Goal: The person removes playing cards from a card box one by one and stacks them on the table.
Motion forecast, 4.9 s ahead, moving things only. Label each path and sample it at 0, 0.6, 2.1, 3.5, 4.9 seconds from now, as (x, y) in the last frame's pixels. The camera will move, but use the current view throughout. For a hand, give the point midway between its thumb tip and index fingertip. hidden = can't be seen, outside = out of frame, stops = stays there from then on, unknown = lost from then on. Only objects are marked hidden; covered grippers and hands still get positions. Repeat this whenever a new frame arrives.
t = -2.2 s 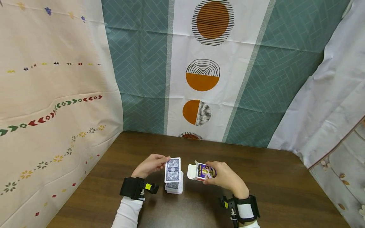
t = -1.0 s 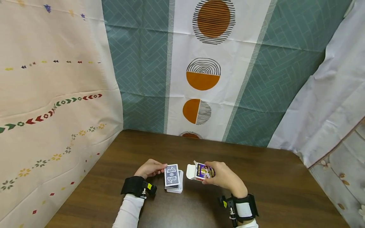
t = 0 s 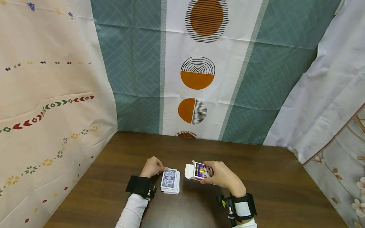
blue-backed playing card: hidden hidden hidden (190, 171) (186, 164)
left hand: (163, 171) (164, 172) (185, 172) (188, 174) (175, 161)

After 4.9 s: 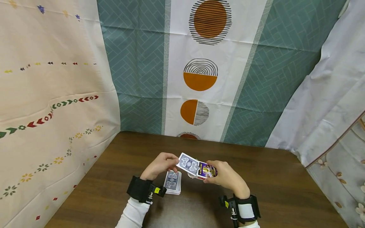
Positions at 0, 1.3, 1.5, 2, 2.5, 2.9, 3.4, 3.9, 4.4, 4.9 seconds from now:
blue-backed playing card: (188, 164) (168, 174) (167, 177) (168, 179) (170, 180) (174, 183) stops
left hand: (177, 162) (163, 164) (164, 166) (166, 167) (166, 169) (167, 170) (178, 167) (191, 174) (191, 176) (185, 170)

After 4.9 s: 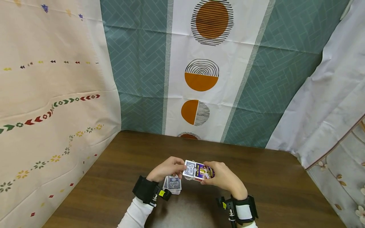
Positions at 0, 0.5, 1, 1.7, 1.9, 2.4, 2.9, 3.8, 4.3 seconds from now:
blue-backed playing card: (190, 169) (188, 168) (186, 166) (181, 168) (179, 170) (174, 172) (172, 178) (172, 179) (172, 183)
left hand: (185, 170) (181, 168) (177, 165) (172, 158) (171, 158) (167, 161) (165, 169) stops

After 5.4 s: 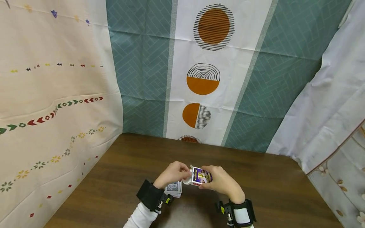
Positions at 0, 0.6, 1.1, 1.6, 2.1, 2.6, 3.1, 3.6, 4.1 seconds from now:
left hand: (188, 175) (189, 179) (189, 179) (189, 179) (189, 179) (188, 177) (184, 174) (181, 171) (179, 171)

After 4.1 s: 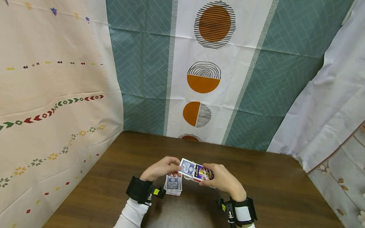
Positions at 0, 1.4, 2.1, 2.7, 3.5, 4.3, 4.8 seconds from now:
blue-backed playing card: (188, 168) (180, 166) (173, 173) (177, 172) (173, 177) stops
left hand: (179, 169) (169, 162) (167, 164) (166, 167) (164, 172) stops

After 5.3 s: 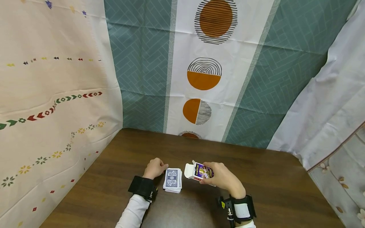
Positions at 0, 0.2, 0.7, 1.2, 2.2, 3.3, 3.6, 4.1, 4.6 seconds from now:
left hand: (164, 168) (175, 164) (191, 174) (191, 176) (187, 171) (181, 167) (180, 167) (178, 166) (178, 164)

